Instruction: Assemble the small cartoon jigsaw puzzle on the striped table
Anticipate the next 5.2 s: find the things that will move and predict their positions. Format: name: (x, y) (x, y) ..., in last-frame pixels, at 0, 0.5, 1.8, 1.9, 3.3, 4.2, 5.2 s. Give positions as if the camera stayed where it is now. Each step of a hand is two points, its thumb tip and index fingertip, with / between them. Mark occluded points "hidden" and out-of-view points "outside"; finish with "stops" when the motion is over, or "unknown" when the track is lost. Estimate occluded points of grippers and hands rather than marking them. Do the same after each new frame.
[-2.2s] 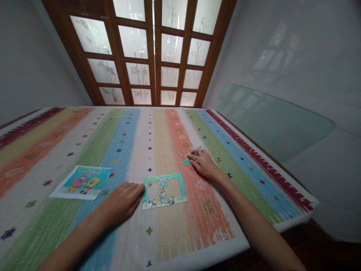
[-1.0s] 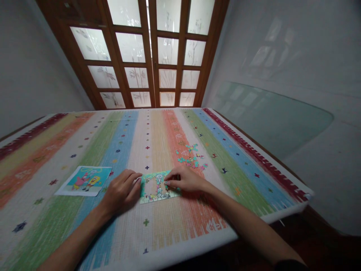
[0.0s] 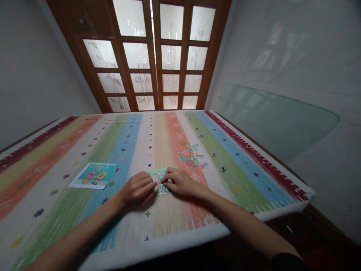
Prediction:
small yellow patterned jigsaw piece: hidden hidden hidden hidden (204, 147) (207, 151) (176, 171)
left hand: (154, 188)/(158, 188) (157, 194)/(165, 187) (161, 198)/(166, 191) (161, 198)/(166, 190) (159, 197)/(166, 190) (158, 193)/(163, 189) (162, 197)/(166, 188)
right hand: (164, 184)/(161, 185) (170, 177)/(168, 178) (170, 175)/(170, 179) (170, 175)/(170, 179) (209, 150)/(202, 145) (208, 152)/(206, 151) (175, 170)/(176, 170)

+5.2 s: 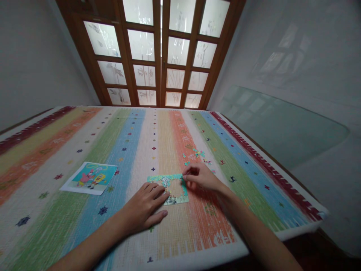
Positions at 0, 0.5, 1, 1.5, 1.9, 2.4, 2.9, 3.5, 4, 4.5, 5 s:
small yellow patterned jigsaw piece: (183, 179) (175, 183) (172, 185) (168, 187) stops
right hand: (182, 178)/(183, 177) (176, 184)/(174, 182) (175, 184)/(170, 184) (174, 185)/(167, 189) (173, 186)/(167, 189) (170, 189)/(164, 188) (171, 189)/(167, 190) (171, 187)/(171, 191) (172, 190)/(172, 193) (174, 190)/(174, 195) (175, 192)/(175, 196)

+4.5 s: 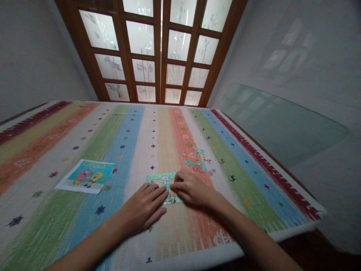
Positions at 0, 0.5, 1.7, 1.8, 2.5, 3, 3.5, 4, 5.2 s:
small teal jigsaw piece: hidden (185, 154) (185, 154) (185, 154) (185, 154) (185, 154) (184, 155) (183, 155) (176, 170)
left hand: (166, 207)/(171, 194) (166, 208)/(172, 193) (165, 205)/(173, 190) (165, 205)/(173, 190) (164, 206)/(172, 192) (163, 205)/(171, 192) (164, 205)/(171, 192) (162, 203)/(170, 188) (156, 193)/(164, 182)
right hand: (174, 189)/(174, 194) (174, 191)/(174, 195) (175, 192)/(175, 195) (175, 191)/(175, 195) (185, 177)/(180, 176) (204, 159)/(198, 157) (181, 164)/(180, 158) (182, 164)/(180, 160) (178, 171)/(174, 172)

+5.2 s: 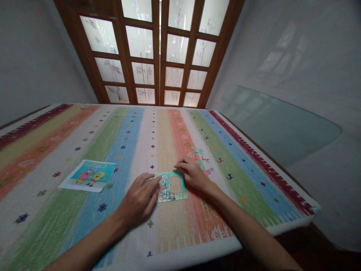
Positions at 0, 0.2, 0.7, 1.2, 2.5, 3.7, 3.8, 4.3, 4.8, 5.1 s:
small teal jigsaw piece: (175, 169) (166, 177) (166, 185) (161, 184) (160, 181) hidden hidden hidden hidden hidden
left hand: (156, 190)/(164, 180) (157, 190)/(165, 181) (158, 192)/(164, 190) (158, 193)/(163, 192) (158, 192)/(162, 192) (163, 202)/(167, 185) (163, 202)/(167, 185) (162, 200)/(168, 186) stops
right hand: (177, 169)/(173, 171) (170, 182)/(165, 180) (172, 188)/(165, 191) (170, 189)/(159, 190) (171, 189)/(158, 186) (189, 164)/(185, 164) (194, 161)/(189, 162) (210, 158)/(206, 159) (198, 163)/(195, 161) (198, 163)/(197, 163)

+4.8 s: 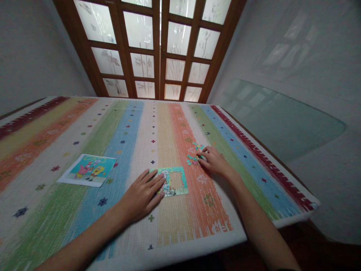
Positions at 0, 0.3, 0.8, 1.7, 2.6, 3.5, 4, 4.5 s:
small multicolored jigsaw piece: hidden (198, 157) (194, 157) (172, 179) stops
right hand: (198, 159)/(195, 157) (198, 159)/(198, 159) (195, 156)/(194, 158) (173, 179)/(172, 180) (173, 183)/(172, 180) (172, 183)/(170, 180) (172, 183)/(174, 184) (172, 184)/(172, 187)

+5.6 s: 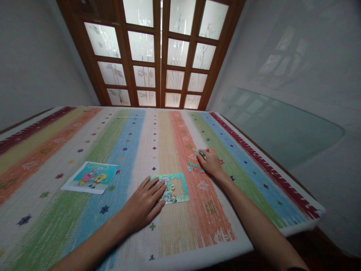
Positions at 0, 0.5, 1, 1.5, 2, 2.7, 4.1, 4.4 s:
small yellow jigsaw piece: (198, 154) (197, 155) (197, 159) (195, 161) (177, 186) stops
right hand: (198, 155)/(197, 154) (198, 156)/(197, 154) (198, 161)/(199, 160) (194, 159)/(196, 158) (179, 186)/(175, 187) (177, 186)/(174, 188) stops

